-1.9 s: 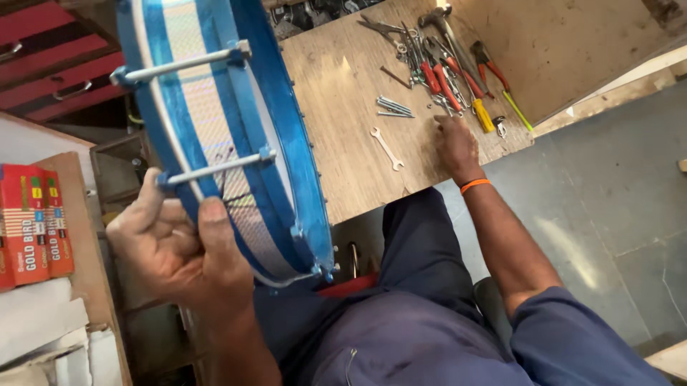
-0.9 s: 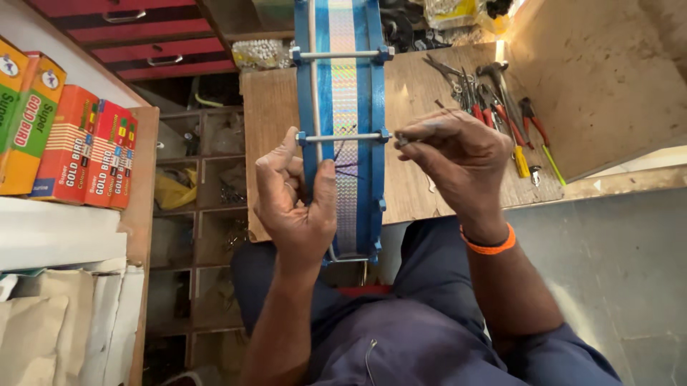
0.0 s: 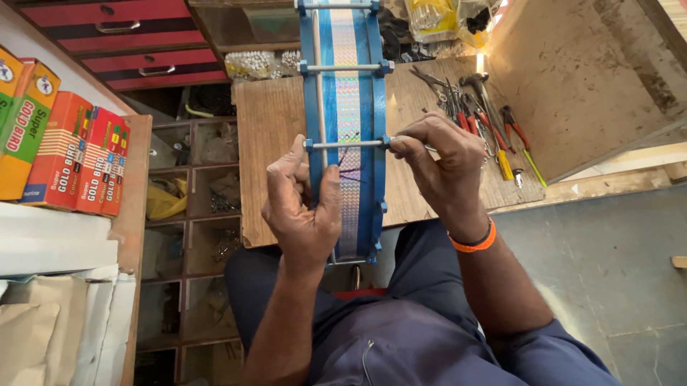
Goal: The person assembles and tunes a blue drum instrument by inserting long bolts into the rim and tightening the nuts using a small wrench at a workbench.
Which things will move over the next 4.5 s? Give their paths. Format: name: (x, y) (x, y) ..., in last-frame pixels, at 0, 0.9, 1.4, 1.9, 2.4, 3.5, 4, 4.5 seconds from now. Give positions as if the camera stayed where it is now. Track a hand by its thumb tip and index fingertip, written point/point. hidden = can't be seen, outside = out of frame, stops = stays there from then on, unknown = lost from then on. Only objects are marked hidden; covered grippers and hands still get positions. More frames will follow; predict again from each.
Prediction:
blue drum: (345, 129) (341, 124) (345, 119) (346, 127) (341, 129) (327, 113) (351, 139) (351, 139)
long silver bolt: hidden hidden hidden hidden hidden (419, 157) (456, 189) (353, 235)
small metal nut: (391, 143) (386, 144) (390, 142) (389, 148) (382, 122) (370, 104) (390, 96) (390, 96)
left hand: (332, 168)/(302, 142) (331, 171)/(301, 145) (332, 168)/(302, 141) (332, 172)/(304, 144) (326, 141)/(302, 116) (323, 157)/(297, 126) (322, 219)/(319, 209) (324, 239)/(316, 225)
right hand: (394, 138)/(398, 138) (391, 155)/(398, 134) (395, 150)/(398, 140) (390, 155)/(398, 144) (417, 132)/(412, 121) (430, 159)/(426, 153) (469, 183)/(471, 184) (374, 245)/(381, 215)

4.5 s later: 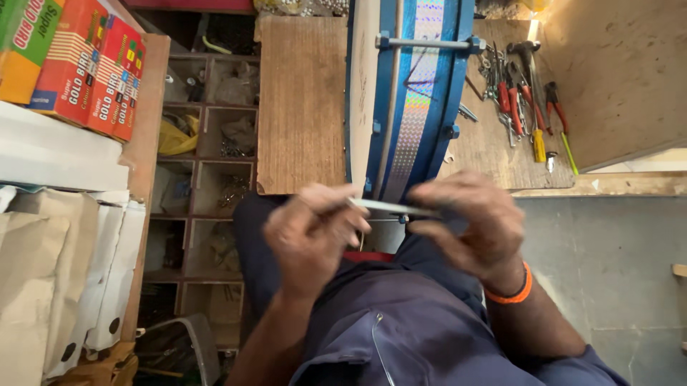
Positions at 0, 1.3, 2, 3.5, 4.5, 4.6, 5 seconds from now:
blue drum: (408, 102) (404, 108) (404, 108) (385, 76) (386, 57) (389, 61) (403, 82)
long silver bolt: (392, 208) (363, 130) (401, 129) (397, 82) (397, 57) (402, 58) (417, 66)
small metal nut: (480, 45) (480, 45) (480, 45) outside outside outside outside
left hand: (359, 207)/(351, 189) (324, 139)/(317, 124) (360, 135)/(353, 125) (386, 104)/(347, 75) (393, 78)/(354, 56) (391, 79)/(360, 56) (387, 95)/(367, 48)
right hand: (412, 222)/(431, 191) (421, 194)/(450, 140) (423, 144)/(442, 118) (482, 141)/(487, 128) (477, 117)/(484, 113) (473, 119)/(481, 117) (473, 127)/(479, 129)

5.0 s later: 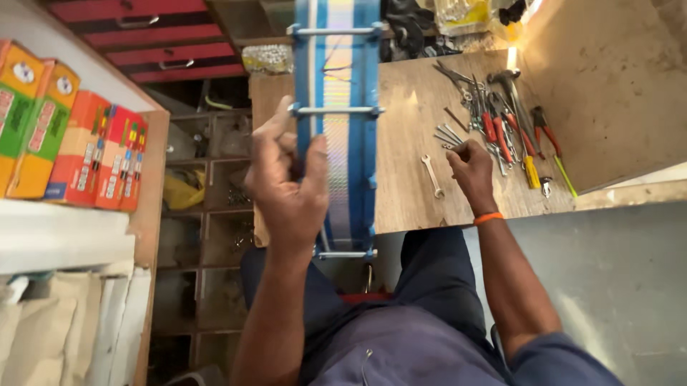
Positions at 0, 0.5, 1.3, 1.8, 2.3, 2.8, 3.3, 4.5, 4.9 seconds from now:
long silver bolt: (336, 110) (342, 113) (342, 121) (342, 120) (344, 119) (344, 125) (340, 128) (326, 132) (326, 131)
small metal nut: (383, 29) (400, 22) (398, 29) (401, 27) (405, 25) (401, 32) (395, 39) (366, 53) (369, 47)
small metal nut: (452, 153) (414, 107) (394, 115) (395, 113) (397, 113) (390, 124) (384, 127) (371, 133) (372, 131)
left hand: (317, 138)/(287, 103) (320, 146)/(288, 110) (322, 153)/(290, 118) (322, 153)/(291, 120) (324, 151)/(290, 118) (320, 155)/(289, 121) (321, 157)/(290, 122) (315, 160)/(283, 124) (314, 160)/(280, 124)
right hand: (445, 149)/(452, 150) (411, 114)/(411, 107) (392, 126)/(397, 111) (394, 118)/(397, 112) (420, 136)/(390, 129) (420, 133)/(401, 109) (400, 143)/(400, 109) (369, 148)/(382, 125) (370, 127)/(389, 159)

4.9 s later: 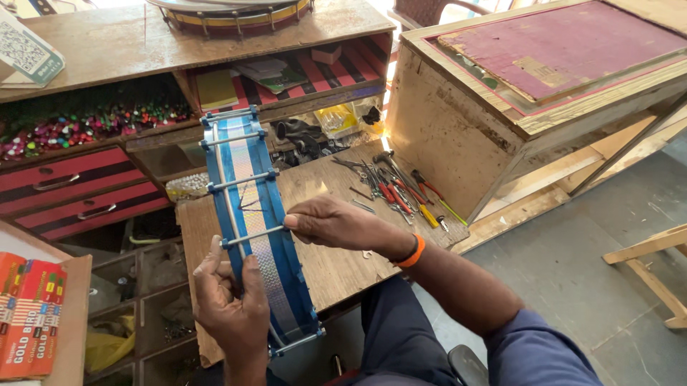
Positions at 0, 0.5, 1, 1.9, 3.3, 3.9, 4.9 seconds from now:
blue drum: (258, 227) (255, 229) (257, 219) (260, 231) (260, 231) (270, 244) (275, 246)
long silver bolt: (254, 236) (250, 228) (249, 206) stops
long silver bolt: hidden hidden hidden (358, 210) (279, 334) (203, 283) (260, 255)
small metal nut: (276, 173) (270, 168) (267, 167) (263, 166) hidden hidden hidden
small metal nut: (288, 225) (282, 219) (281, 197) stops
left hand: (250, 259)/(217, 240) (245, 253)/(215, 236) (247, 245)/(217, 222) (231, 367)/(222, 356) (263, 343)/(255, 337) (169, 304)/(168, 300) (223, 268)/(221, 267)
right hand: (283, 221)/(306, 240) (282, 225)/(284, 217) (319, 198)/(321, 212) (364, 223)/(364, 219) (309, 329)/(304, 320) (310, 301)/(307, 253) (311, 295)/(309, 266)

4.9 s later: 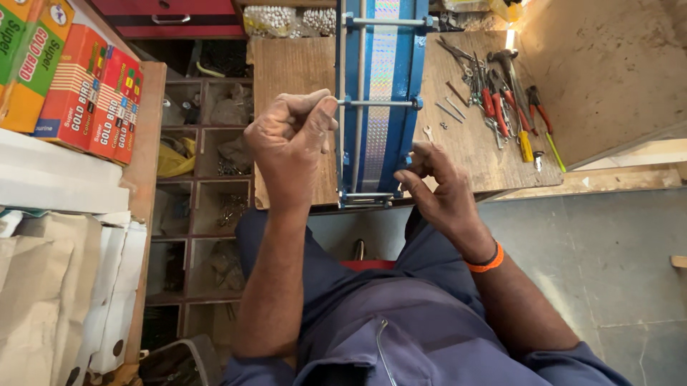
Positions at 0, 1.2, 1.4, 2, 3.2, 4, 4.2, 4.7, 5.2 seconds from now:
blue drum: (381, 102) (367, 103) (366, 90) (348, 76) (373, 87) (378, 77) (378, 70) stops
long silver bolt: (388, 21) (378, 25) (379, 28) (359, 39) (386, 33) (390, 38) stops
long silver bolt: (378, 103) (373, 108) (375, 111) (361, 118) (379, 113) stops
small metal nut: (434, 23) (424, 28) (425, 33) (402, 43) (428, 37) (430, 43) stops
small metal nut: (443, 124) (443, 124) (443, 124) hidden (425, 110) (425, 119) (428, 115) (427, 117) (421, 120)
left hand: (331, 101)/(327, 97) (364, 134)/(329, 100) (361, 136)/(323, 105) (350, 143)/(310, 114) (368, 138)/(332, 105) (369, 139)/(336, 109) stops
right hand: (398, 175)/(410, 143) (472, 136)/(474, 121) (477, 146)/(477, 142) (441, 121)/(446, 119) (422, 120)/(430, 107) (436, 127)/(446, 101) (425, 124)/(435, 110) (423, 129)/(433, 117) (443, 126)/(445, 99)

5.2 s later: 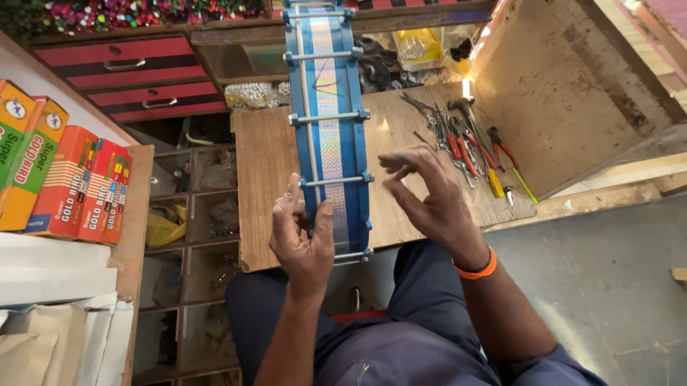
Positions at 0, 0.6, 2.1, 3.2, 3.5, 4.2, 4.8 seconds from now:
blue drum: (330, 134) (326, 132) (324, 134) (323, 154) stops
long silver bolt: (330, 117) (326, 112) (325, 116) (316, 110) stops
long silver bolt: (335, 180) (332, 177) (330, 181) (322, 173) stops
long silver bolt: (418, 149) (418, 149) (418, 149) (418, 149) (418, 149) (393, 207) (365, 272)
small metal nut: (367, 114) (364, 109) (365, 115) (353, 106) stops
small metal nut: (371, 178) (368, 173) (366, 179) (357, 168) stops
left hand: (330, 202)/(297, 178) (328, 200)/(295, 177) (323, 204)/(290, 179) (285, 222)/(267, 195) (250, 269)/(245, 256) (257, 288)/(256, 281) (327, 278)/(325, 272)
right hand: (392, 181)/(386, 159) (373, 186)/(379, 165) (362, 196)/(375, 175) (428, 178)/(428, 181) (425, 194)/(422, 182) (426, 163)/(426, 166) (377, 271)/(375, 265)

